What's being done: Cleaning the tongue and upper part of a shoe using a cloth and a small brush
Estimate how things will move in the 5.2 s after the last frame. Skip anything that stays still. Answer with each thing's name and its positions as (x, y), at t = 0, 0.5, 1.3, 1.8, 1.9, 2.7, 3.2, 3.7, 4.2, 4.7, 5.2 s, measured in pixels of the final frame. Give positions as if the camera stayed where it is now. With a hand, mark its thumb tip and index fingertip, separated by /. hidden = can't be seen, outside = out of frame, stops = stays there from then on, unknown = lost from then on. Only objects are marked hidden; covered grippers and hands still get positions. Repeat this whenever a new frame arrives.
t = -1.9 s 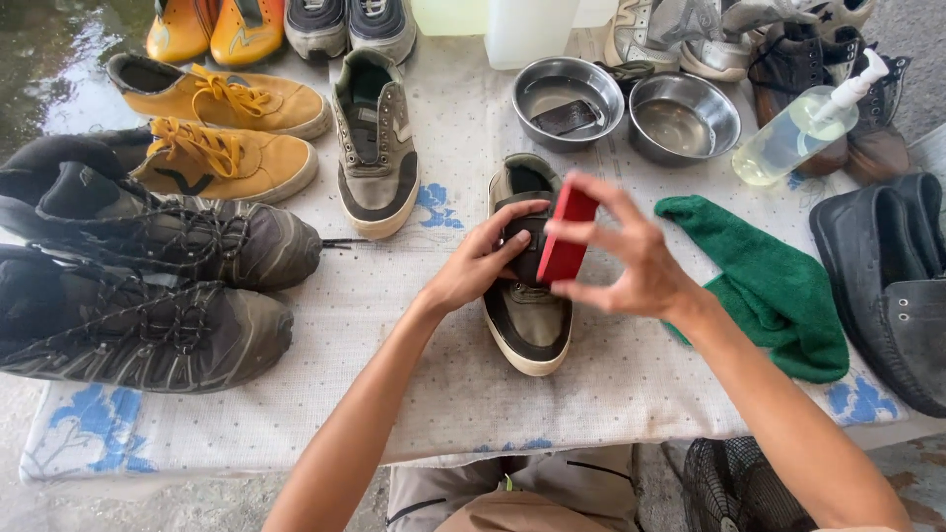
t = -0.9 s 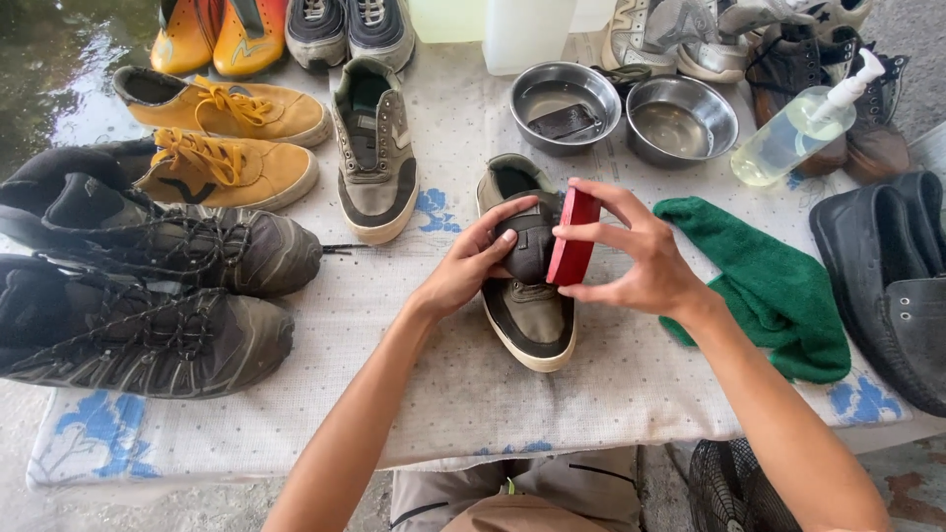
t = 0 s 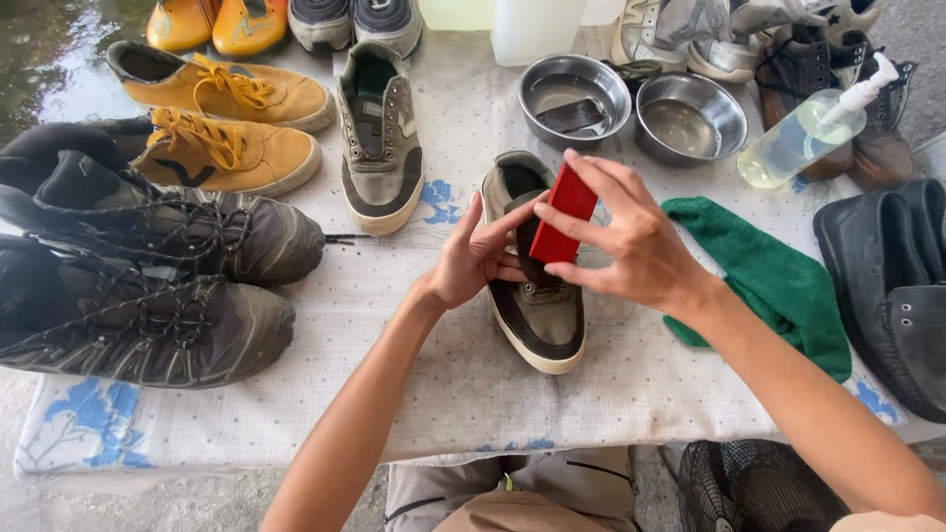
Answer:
olive and black sneaker: (532, 272) (538, 269) (549, 261) (551, 261) (551, 256) (560, 260) (561, 262) (560, 267) stops
small red brush: (565, 213) (578, 222) (597, 248) (620, 249) (578, 279) (599, 275) (600, 274) (616, 245) (631, 230) (624, 235) (622, 244)
left hand: (469, 190)/(549, 192) (465, 196)/(549, 191) (474, 218)/(549, 197) (468, 221)/(550, 203) (466, 225)/(550, 207) (456, 221)/(546, 201) (461, 228)/(549, 200) (470, 238)/(550, 198) (472, 237)/(552, 197) (464, 230)/(555, 196) (462, 224)/(553, 200)
right hand: (549, 268)/(542, 216) (539, 255)/(572, 199) (548, 268)/(596, 226) (570, 269)/(620, 225) (535, 310)/(571, 259) (560, 303)/(601, 255) (573, 325)/(593, 259) (585, 292)/(614, 232) (589, 256)/(632, 205) (588, 263)/(629, 207) (597, 294)/(619, 230)

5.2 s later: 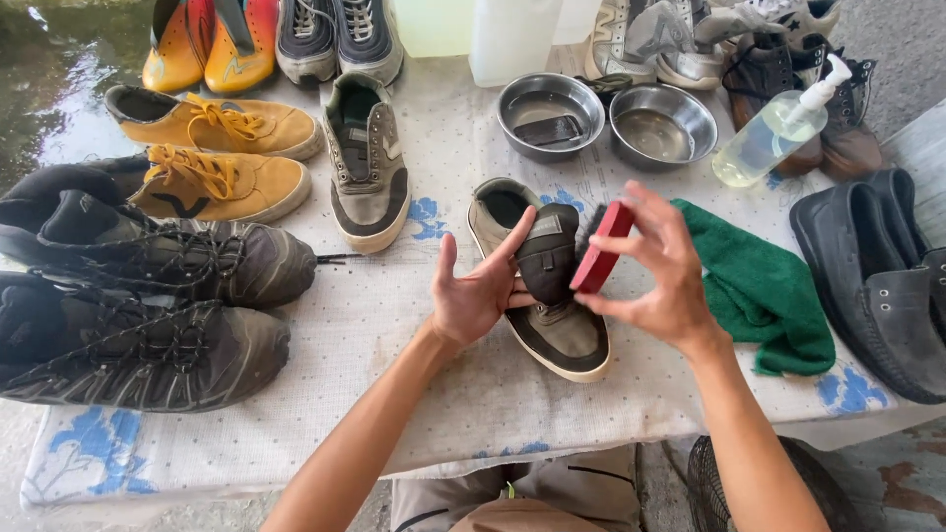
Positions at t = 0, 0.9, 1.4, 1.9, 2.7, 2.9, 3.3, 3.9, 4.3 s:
olive and black sneaker: (542, 278) (534, 286) (540, 286) (538, 282) (522, 295) stops
small red brush: (599, 248) (582, 244) (589, 258) (565, 273) (569, 299) (571, 284) (544, 291) (548, 289) (575, 243)
left hand: (444, 239)/(532, 211) (452, 240)/(528, 201) (442, 234)/(530, 198) (440, 238)/(531, 204) (423, 233)/(524, 199) (431, 242)/(523, 194) (433, 233)/(523, 197) (434, 235)/(519, 201) (430, 231)/(502, 185)
right hand: (579, 298)/(594, 235) (541, 279)/(571, 219) (536, 274)/(586, 230) (516, 291)/(568, 247) (546, 347)/(569, 286) (554, 325)/(563, 276) (523, 337)/(519, 292) (520, 319)/(535, 263) (530, 266)/(580, 208)

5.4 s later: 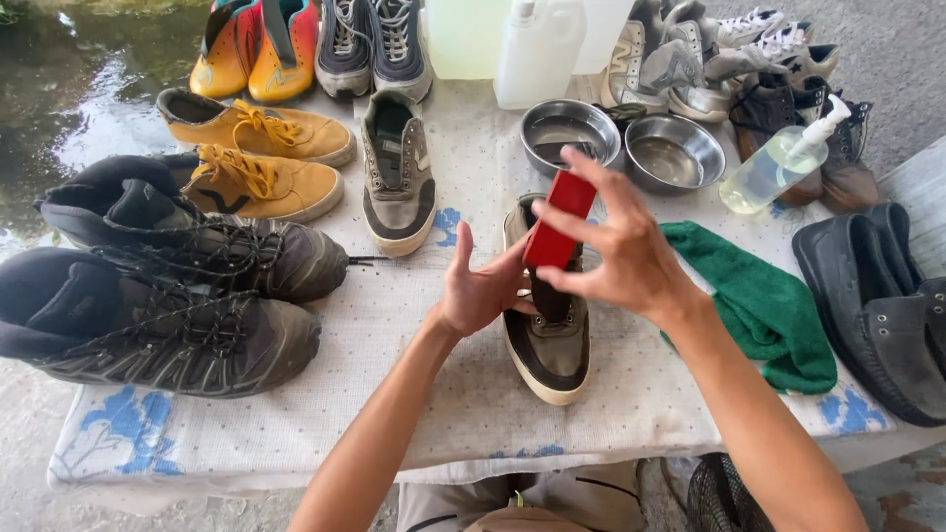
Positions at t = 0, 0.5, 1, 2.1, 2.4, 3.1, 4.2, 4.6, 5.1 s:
small red brush: (560, 222) (623, 187) (646, 200) (546, 131) (567, 132) stops
green cloth: (763, 301) (763, 301) (763, 301) (763, 301) (763, 301) (751, 273) (567, 249) (583, 209) (565, 293)
left hand: (451, 225)/(554, 222) (473, 227)/(560, 220) (562, 323)/(573, 246) (556, 313)/(571, 250) (557, 311)/(569, 248) (537, 263)/(536, 207) (479, 232)/(564, 235) (491, 236)/(576, 239) (497, 234)/(573, 222)
right hand: (539, 271)/(533, 213) (609, 218)/(629, 158) (670, 193)/(657, 185) (533, 134)/(561, 117) (590, 115)/(614, 91) (748, 271)/(753, 248) (537, 256)/(547, 212) (560, 208)/(571, 179) (530, 326)/(547, 301)

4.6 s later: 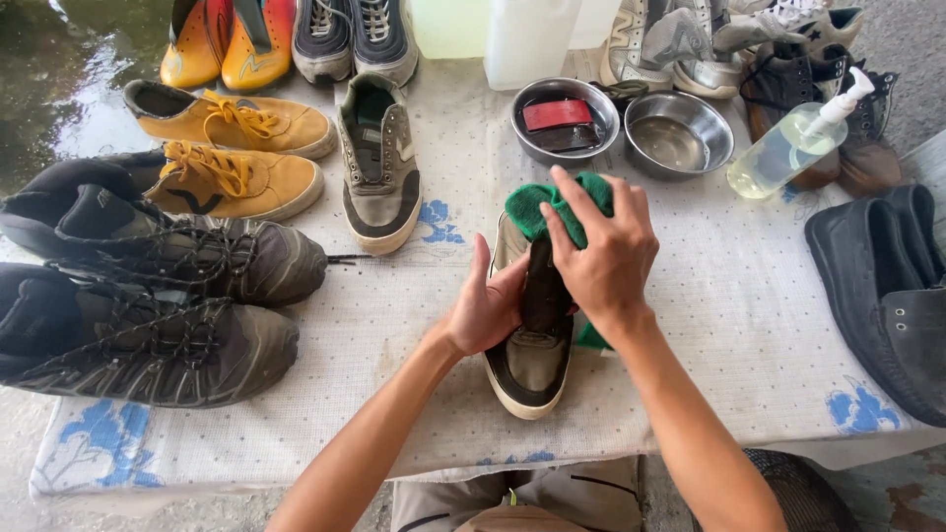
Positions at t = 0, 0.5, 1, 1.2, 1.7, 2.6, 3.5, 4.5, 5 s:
green cloth: (559, 214) (543, 304) (583, 244) (586, 270) (601, 299) (608, 286) (637, 280) (615, 267) (623, 264)
left hand: (471, 235)/(563, 236) (476, 234)/(560, 218) (488, 238)/(554, 217) (503, 229)/(548, 220) (521, 241)/(555, 223) (504, 237)/(531, 207) (534, 252)/(542, 209) (530, 258)/(533, 219) (510, 246)/(542, 211)
right hand: (545, 204)/(555, 172) (516, 329)/(533, 304) (588, 207)/(605, 194) (577, 272)/(566, 250) (602, 282)/(612, 251) (588, 294)/(576, 284) (604, 276)/(605, 272) (582, 243)/(585, 248) (595, 247)/(594, 248)

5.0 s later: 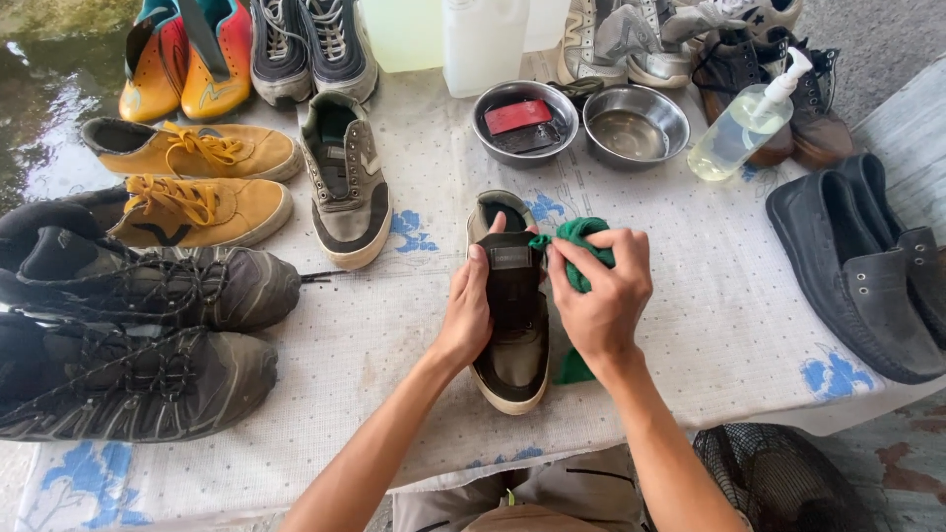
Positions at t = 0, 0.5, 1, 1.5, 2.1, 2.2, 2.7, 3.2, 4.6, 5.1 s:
green cloth: (576, 254) (533, 249) (564, 252) (593, 270) (560, 264) (570, 258) (559, 262) (546, 257) (580, 272) (590, 322)
left hand: (476, 248)/(505, 211) (477, 249)/(477, 199) (486, 246)/(497, 207) (491, 249)/(501, 203) (503, 255)/(490, 207) (503, 255)/(490, 207) (497, 251)/(473, 197) (496, 255)/(481, 202) (549, 302)/(506, 217) (554, 323)/(519, 225)
right hand: (559, 241)/(557, 242) (519, 279)/(505, 254) (540, 284)/(524, 271) (583, 274)/(573, 251) (550, 288)/(539, 271) (559, 283)/(545, 261) (558, 283)/(538, 269) (547, 278)/(520, 262) (564, 272)/(546, 255) (547, 292)/(531, 258)

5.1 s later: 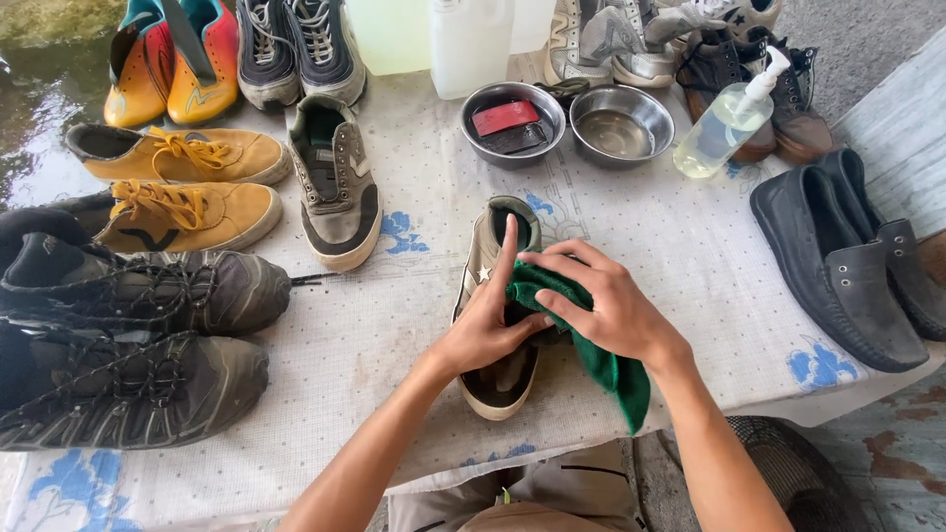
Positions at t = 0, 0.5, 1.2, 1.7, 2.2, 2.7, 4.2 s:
green cloth: (579, 318) (589, 279) (592, 264) (584, 296) (565, 295) (551, 289) (547, 285)
left hand: (545, 321)/(508, 223) (546, 312)/(497, 209) (532, 290)/(469, 201) (533, 299)/(482, 211) (526, 286)/(478, 210) (521, 281)/(474, 212) (502, 269)/(471, 225)
right hand: (536, 290)/(520, 256) (594, 199)/(575, 231) (603, 176)/(570, 218) (549, 217)/(540, 247) (562, 222)/(570, 275) (564, 227)/(559, 269) (530, 285)/(553, 281)

